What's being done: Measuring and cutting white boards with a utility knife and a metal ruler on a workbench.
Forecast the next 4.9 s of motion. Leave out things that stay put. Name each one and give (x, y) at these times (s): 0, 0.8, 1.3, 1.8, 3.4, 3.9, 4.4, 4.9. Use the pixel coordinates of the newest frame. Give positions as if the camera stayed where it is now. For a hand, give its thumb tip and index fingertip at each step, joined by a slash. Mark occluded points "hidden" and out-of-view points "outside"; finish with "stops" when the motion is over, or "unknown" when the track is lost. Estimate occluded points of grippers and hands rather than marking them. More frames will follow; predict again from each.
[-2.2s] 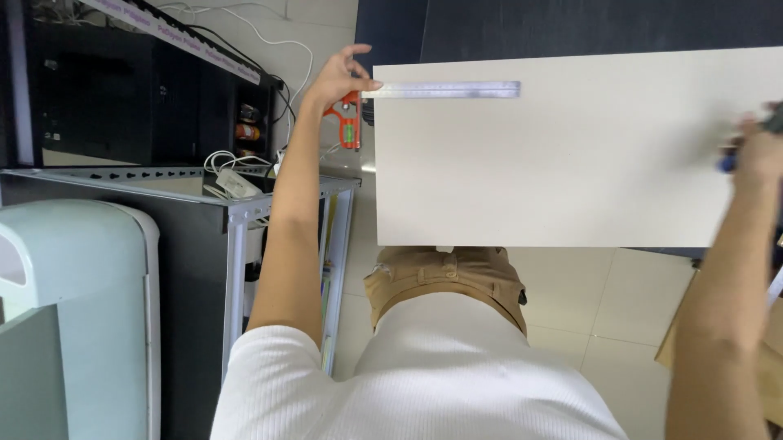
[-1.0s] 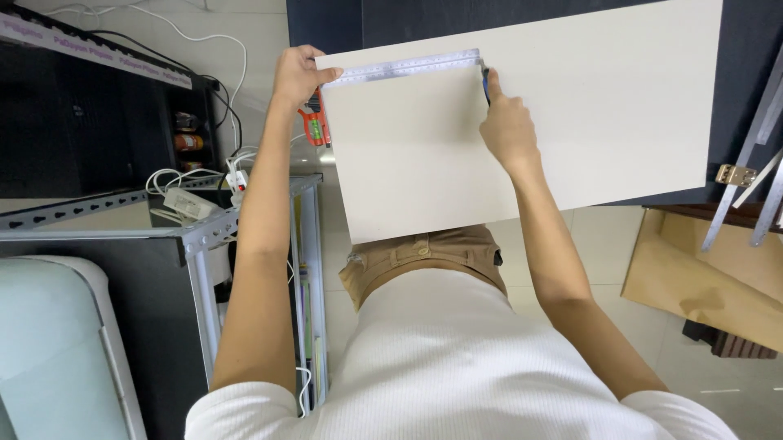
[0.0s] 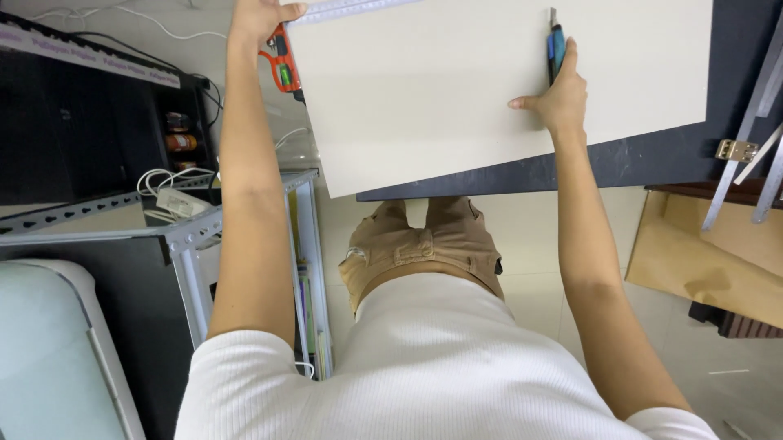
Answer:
orange combination square with steel blade: (321, 15) (380, 166) (384, 166) (382, 167) (331, 166) (349, 108) (348, 91) (350, 84)
blue and black utility knife: (555, 51) (529, 114) (492, 170) (532, 180) outside (558, 28) (573, 48) (473, 71)
white rectangular board: (502, 67) outside stops
white rectangular board: hidden hidden hidden hidden (600, 84) (524, 93) (526, 93) (519, 93)
left hand: (307, 10)/outside (350, 165)/(313, 131) (349, 166)/(320, 139) (351, 165)/(333, 144) (268, 172)/(260, 151) (314, 111)/(298, 100) (316, 99)/(298, 71) (317, 90)/(301, 76)
right hand: (509, 105)/(577, 41) (525, 134)/(547, 99) (497, 193)/(496, 160) (521, 202)/(540, 160) outside (533, 38)/(544, 42) (556, 62)/(563, 54) (483, 99)/(480, 60)

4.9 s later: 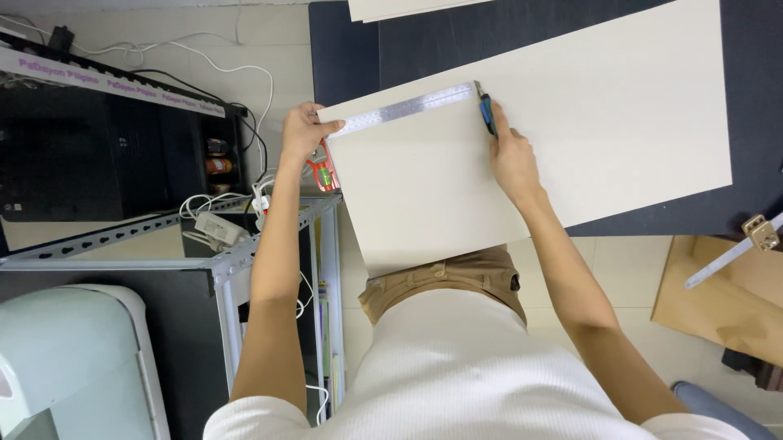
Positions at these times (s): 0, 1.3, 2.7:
orange combination square with steel blade: (373, 121) (382, 152) (395, 206)
blue and black utility knife: (488, 115) (570, 121) (669, 134)
white rectangular board: (532, 137) (520, 126) (516, 118)
left hand: (342, 126)/(329, 113) (352, 157)/(312, 118) (365, 210)/(348, 191)
right hand: (497, 141)/(495, 106) (522, 165)/(590, 112) (651, 164)/(656, 156)

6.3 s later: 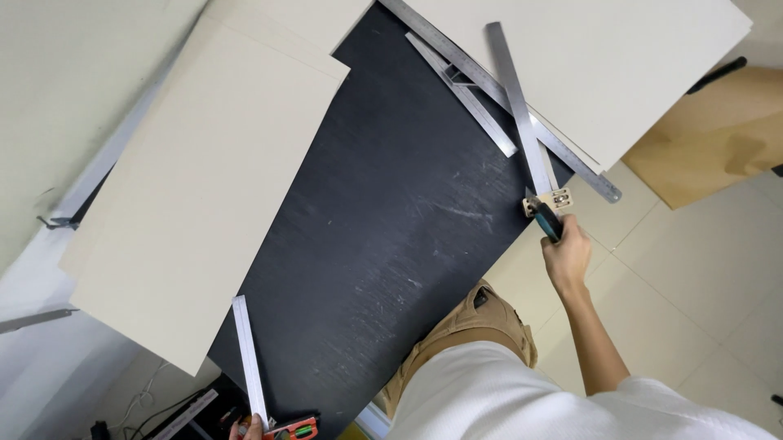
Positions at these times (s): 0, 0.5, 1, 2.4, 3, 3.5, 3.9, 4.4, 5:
orange combination square with steel blade: hidden hidden (251, 358) (234, 432) (221, 413) (227, 403) (232, 399) (213, 385) (277, 433)
blue and black utility knife: (546, 220) (512, 121) (689, 79) (415, 152) (337, 303) (272, 361) (274, 368) (347, 318) (343, 299)
white rectangular board: (599, 61) (599, 61) (561, 54) (358, 283) (321, 341) (299, 378) (299, 378) (296, 368) (313, 343)
steel ruler with wooden stop: (531, 153) (470, 118) (488, 135) (488, 135) (488, 135) (488, 135) (488, 135) (488, 135) hidden
right hand: (548, 239)/(556, 226) (507, 135)/(521, 123) (634, 75)/(659, 79) (412, 166)/(405, 155) (343, 317)/(341, 299) (292, 371)/(270, 350) (301, 380)/(271, 355) (349, 360)/(355, 305) (349, 337)/(346, 287)

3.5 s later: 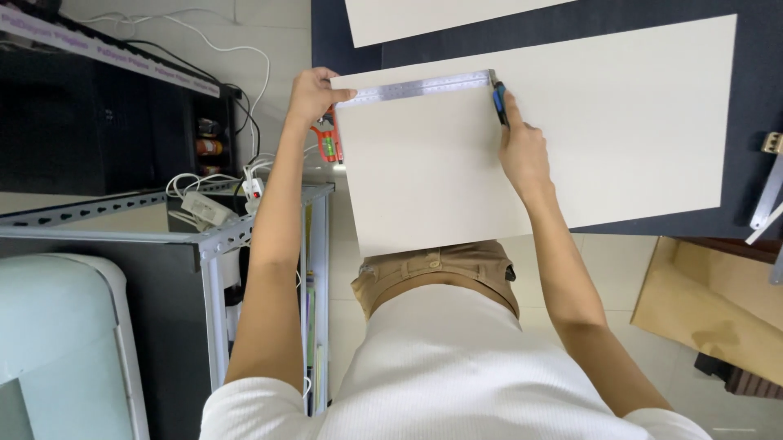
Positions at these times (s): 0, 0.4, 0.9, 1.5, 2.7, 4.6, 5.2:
orange combination square with steel blade: (384, 95) (384, 98) (380, 67) (393, 166) (399, 201) (314, 140) (362, 115)
blue and black utility knife: (500, 104) (498, 110) (600, 141) (604, 123) (506, 223) hidden (570, 35)
white rectangular board: (538, 137) (538, 137) (542, 130) (535, 135) (535, 4) stops
white rectangular board: hidden hidden hidden hidden hidden (646, 64) (554, 124)
left hand: (356, 95)/(342, 87) (357, 95)/(340, 85) (353, 64)/(333, 48) (365, 167)/(335, 126) (370, 198)/(349, 175) (289, 170)/(278, 169) (334, 116)/(321, 103)
right hand: (510, 130)/(511, 93) (517, 145)/(503, 99) (545, 174)/(620, 138) (547, 159)/(625, 117) (515, 255)/(509, 219) outside (540, 62)/(554, 54)

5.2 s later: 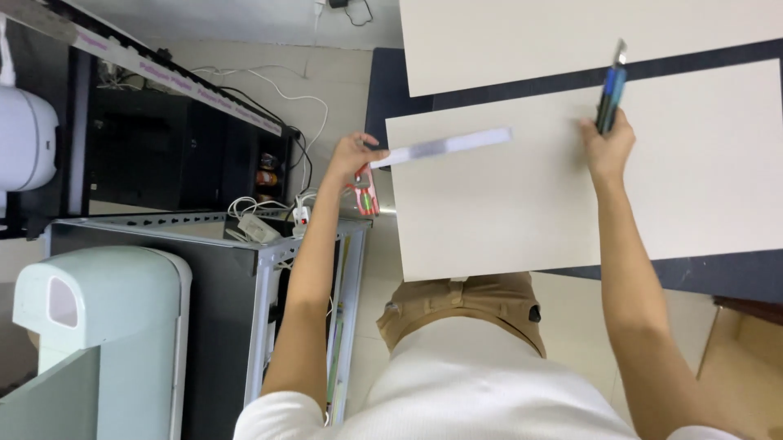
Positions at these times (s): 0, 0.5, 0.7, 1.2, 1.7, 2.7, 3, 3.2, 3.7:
orange combination square with steel blade: (412, 155) (433, 135) (435, 135) (438, 135) (437, 131) (442, 252) stops
blue and black utility knife: (611, 95) (635, 142) (618, 138) (547, 144) (570, 159) (603, 217) (548, 276) (549, 273) (568, 290)
white rectangular board: (593, 171) (597, 177) (594, 178) (601, 196) stops
left hand: (388, 155)/(377, 143) (410, 137)/(395, 117) (412, 137)/(402, 119) (411, 136)/(400, 127) (408, 135)/(398, 126) (419, 249)/(397, 221) stops
right hand: (581, 118)/(595, 112) (607, 155)/(608, 156) (600, 153)/(601, 156) (552, 169)/(553, 136) (564, 183)/(584, 152) (574, 238)/(619, 215) (547, 299)/(552, 270) (553, 300)/(553, 266) (571, 312)/(578, 274)

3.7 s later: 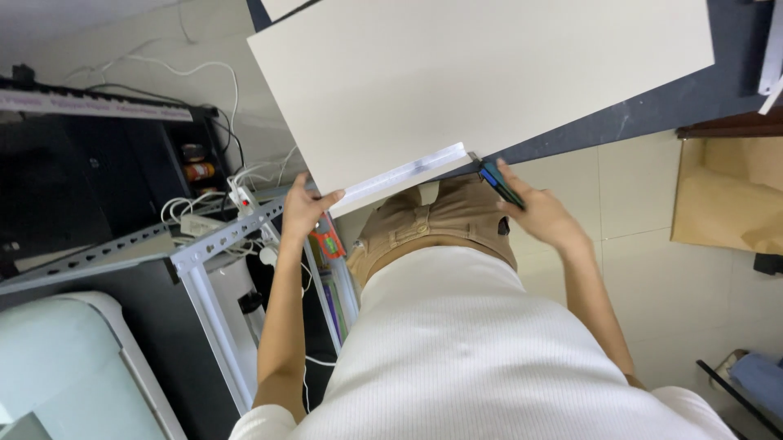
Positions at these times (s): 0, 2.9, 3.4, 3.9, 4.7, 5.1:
orange combination square with steel blade: (371, 189) hidden outside outside outside outside
blue and black utility knife: (498, 183) outside outside outside outside outside
white rectangular board: (483, 73) (483, 73) (483, 73) (483, 73) outside outside
right hand: (505, 205)/(505, 163) outside outside outside outside (720, 46)/(742, 34)

